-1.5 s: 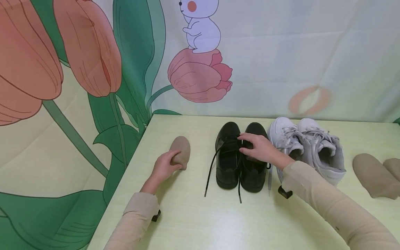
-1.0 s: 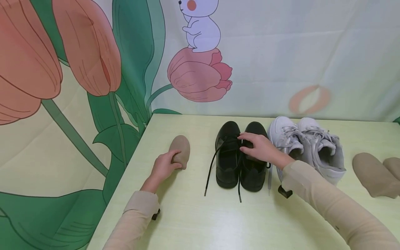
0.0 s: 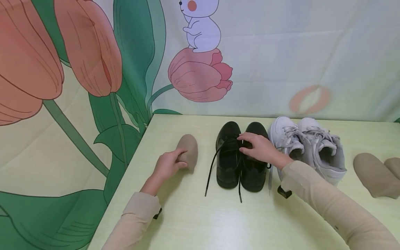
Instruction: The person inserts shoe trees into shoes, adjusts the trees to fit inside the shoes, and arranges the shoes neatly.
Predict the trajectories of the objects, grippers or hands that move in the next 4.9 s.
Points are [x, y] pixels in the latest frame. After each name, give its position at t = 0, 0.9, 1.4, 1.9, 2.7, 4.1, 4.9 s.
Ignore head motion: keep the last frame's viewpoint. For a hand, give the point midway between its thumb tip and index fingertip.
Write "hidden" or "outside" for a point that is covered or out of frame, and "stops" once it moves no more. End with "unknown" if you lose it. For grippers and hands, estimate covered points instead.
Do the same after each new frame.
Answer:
beige shoe tree: [187, 152] [195, 150] [201, 150] [207, 151] [214, 158] [226, 165] [229, 162]
left hand: [185, 153] [191, 153] [196, 154] [201, 155] [206, 160] [217, 165] [221, 159]

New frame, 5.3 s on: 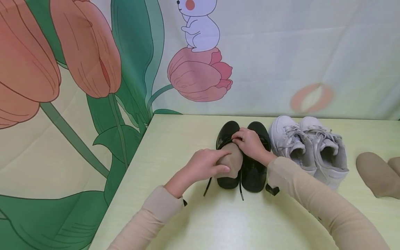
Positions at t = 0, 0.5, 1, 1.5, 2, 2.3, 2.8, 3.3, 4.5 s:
beige shoe tree: [229, 160] [230, 159] [230, 158] [231, 157] [231, 156] [232, 155] stops
left hand: [223, 157] [225, 153] [223, 150] [223, 149] [224, 148] [225, 147] stops

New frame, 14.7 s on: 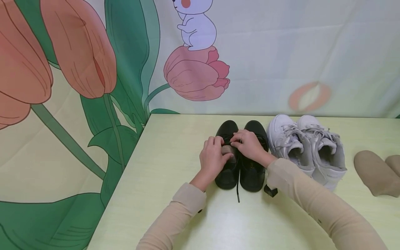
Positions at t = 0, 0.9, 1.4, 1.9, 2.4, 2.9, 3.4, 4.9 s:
left hand: [220, 146] [221, 145] [221, 145] [220, 145] [219, 145] [219, 144] [226, 142] [251, 148]
right hand: [223, 140] [223, 141] [223, 141] [223, 141] [223, 142] [224, 141] [233, 140] [266, 137]

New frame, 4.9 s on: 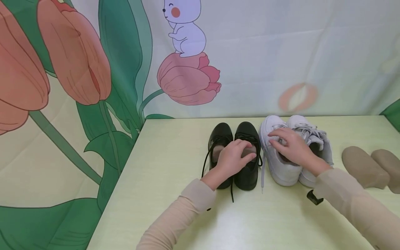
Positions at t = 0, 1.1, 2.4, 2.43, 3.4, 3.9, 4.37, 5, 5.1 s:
left hand: [243, 148] [259, 148] [262, 148] [262, 148] unknown
right hand: [257, 137] [286, 133] [316, 140] [316, 140] [334, 150] [340, 155] [343, 158] [340, 163] [340, 163]

